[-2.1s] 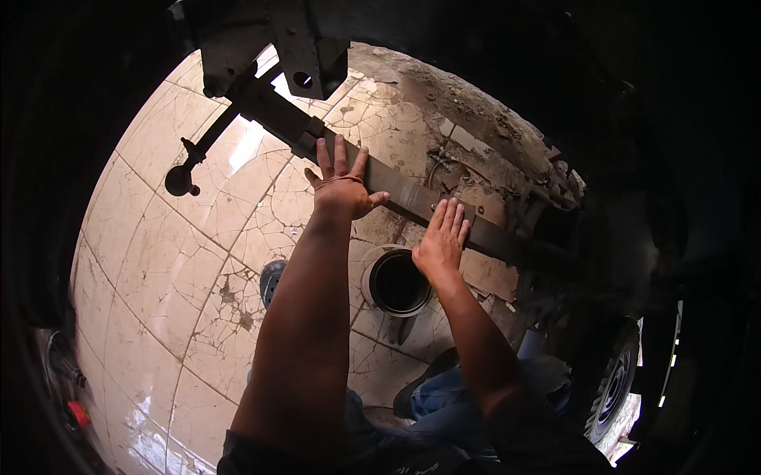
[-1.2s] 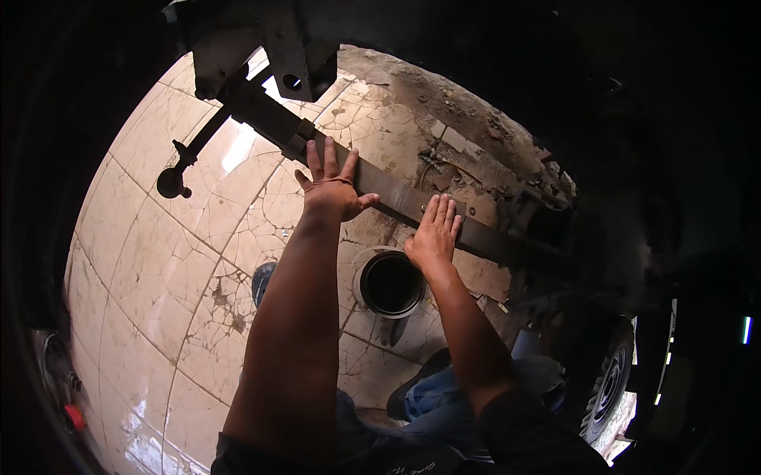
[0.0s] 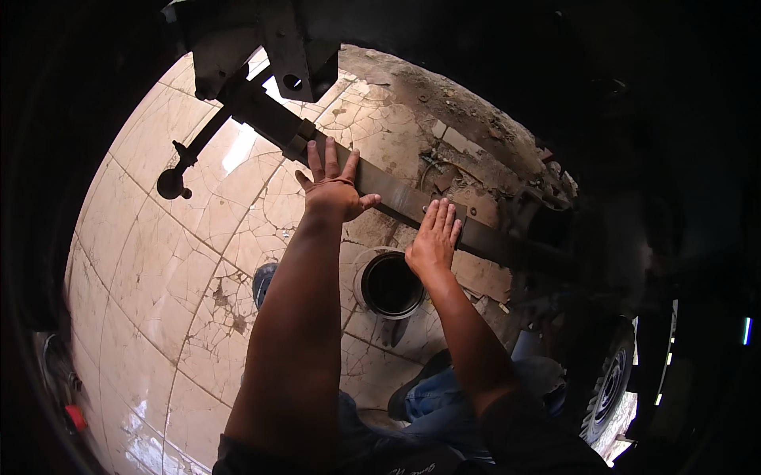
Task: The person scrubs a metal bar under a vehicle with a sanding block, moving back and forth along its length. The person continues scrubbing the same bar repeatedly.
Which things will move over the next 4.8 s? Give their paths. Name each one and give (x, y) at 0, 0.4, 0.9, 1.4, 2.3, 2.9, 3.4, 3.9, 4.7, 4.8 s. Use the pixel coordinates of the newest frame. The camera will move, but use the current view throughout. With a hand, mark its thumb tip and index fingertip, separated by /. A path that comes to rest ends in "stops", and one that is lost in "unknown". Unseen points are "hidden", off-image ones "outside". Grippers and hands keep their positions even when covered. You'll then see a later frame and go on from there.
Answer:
small dark sanding block: (447, 216) (448, 214) (446, 216) (444, 222) (445, 226) (448, 218) (447, 219) (422, 213) (417, 216) (414, 216)
right hand: (417, 238)/(439, 202) (418, 237)/(439, 199) (418, 236)/(438, 200) (414, 248)/(436, 210) (414, 252)/(436, 213) (416, 242)/(440, 203) (425, 244)/(437, 206) (410, 241)/(419, 198) (402, 242)/(412, 199) (401, 247)/(409, 203)

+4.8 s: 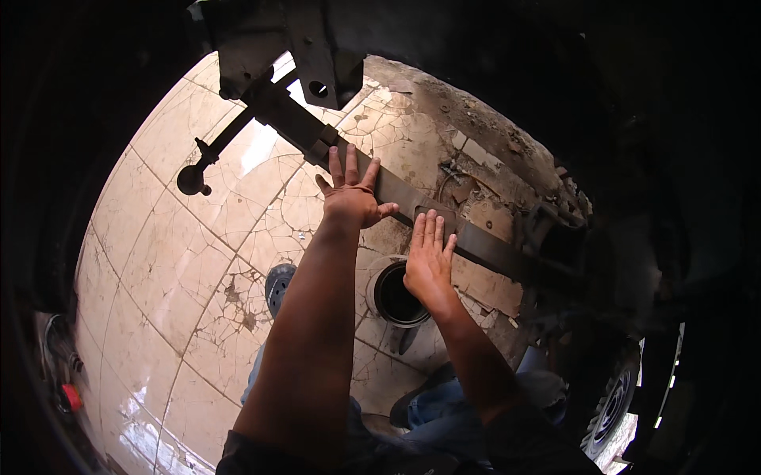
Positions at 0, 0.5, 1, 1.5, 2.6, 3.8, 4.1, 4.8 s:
small dark sanding block: (434, 222) (427, 219) (418, 216) (428, 224) (420, 204) (458, 213) (455, 214) (468, 220)
right hand: (419, 252)/(430, 208) (412, 251)/(421, 207) (406, 246)/(412, 203) (419, 260)/(418, 215) (418, 247)/(414, 198) (440, 237)/(446, 199) (438, 243)/(446, 204) (438, 254)/(459, 208)

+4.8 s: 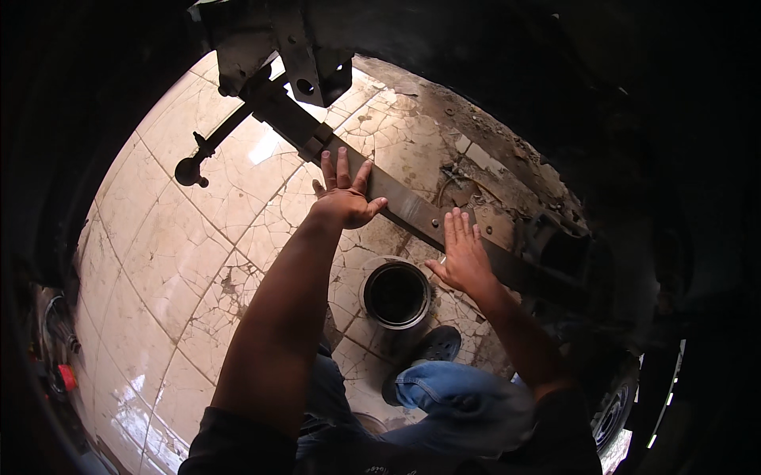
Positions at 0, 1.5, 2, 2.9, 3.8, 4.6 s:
small dark sanding block: (460, 227) (469, 231) (451, 236) (433, 211) (429, 210) (439, 218)
right hand: (429, 260)/(452, 214) (435, 272)/(453, 222) (429, 279)/(445, 229) (419, 250)/(422, 206) (420, 244)/(416, 203) (417, 254)/(427, 211)

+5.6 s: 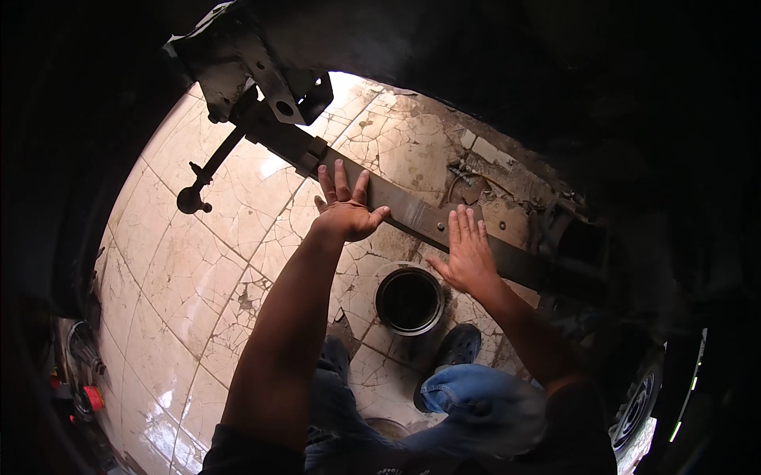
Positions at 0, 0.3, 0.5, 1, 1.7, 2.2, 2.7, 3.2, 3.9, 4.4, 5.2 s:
small dark sanding block: (466, 223) (460, 237) (472, 222) (468, 230) (471, 237) (469, 225) (463, 228) (465, 232) (464, 222) (470, 218) (473, 231)
right hand: (430, 256)/(455, 213) (426, 280)/(452, 230) (434, 260)/(461, 210) (433, 278)/(457, 224) (448, 282)/(463, 226) (437, 267)/(456, 215) (437, 269)/(453, 217) (441, 269)/(453, 220) (446, 259)/(455, 210) (447, 258)/(461, 204) (446, 273)/(463, 217)

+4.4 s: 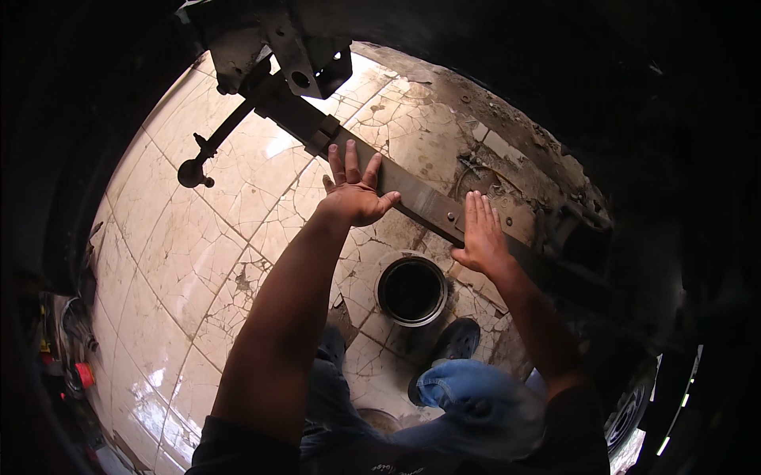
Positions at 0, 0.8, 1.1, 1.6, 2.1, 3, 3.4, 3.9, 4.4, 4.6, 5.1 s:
small dark sanding block: (479, 211) (482, 225) (474, 250) (502, 239) (484, 238) (502, 239) (484, 243) (497, 244) (496, 239) (495, 235) (500, 232)
left hand: (400, 200)/(373, 157) (395, 201)/(370, 158) (395, 201)/(368, 156) (388, 201)/(366, 154) (395, 256)/(385, 212) (372, 249)/(362, 210) (365, 246)/(352, 212) unknown
right hand: (453, 250)/(472, 197) (451, 266)/(473, 210) (453, 280)/(472, 229) (472, 272)/(493, 224) (463, 269)/(472, 225) (473, 274)/(488, 227) (474, 276)/(480, 232) (477, 272)/(486, 231) (471, 264)/(487, 222) (474, 260)/(488, 218) (477, 262)/(496, 215)

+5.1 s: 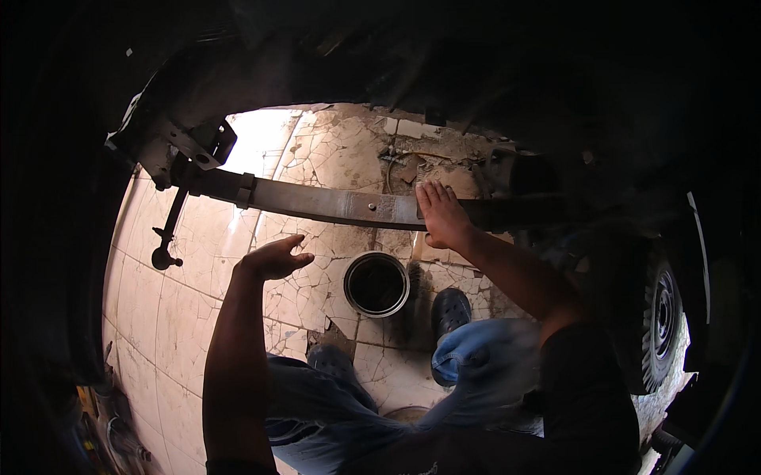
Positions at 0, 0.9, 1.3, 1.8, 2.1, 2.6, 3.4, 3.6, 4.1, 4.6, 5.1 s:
small dark sanding block: (434, 199) (458, 221) (463, 221) (470, 206) (463, 203) (447, 215) (467, 200) (453, 209) (453, 208) (451, 210) (456, 217)
left hand: (313, 258)/(297, 237) (300, 254)/(285, 237) (299, 251)/(291, 235) (301, 254)/(288, 236) (300, 255)/(286, 238) (290, 261)/(278, 241) (301, 256)/(289, 237) stops
right hand: (426, 235)/(423, 186) (454, 260)/(450, 206) (457, 261)/(454, 209) (461, 247)/(458, 196) (458, 241)/(450, 194) (453, 245)/(439, 197) (458, 240)/(449, 189) (454, 243)/(442, 193) (450, 248)/(438, 200) (450, 246)/(436, 202) (457, 249)/(445, 206)

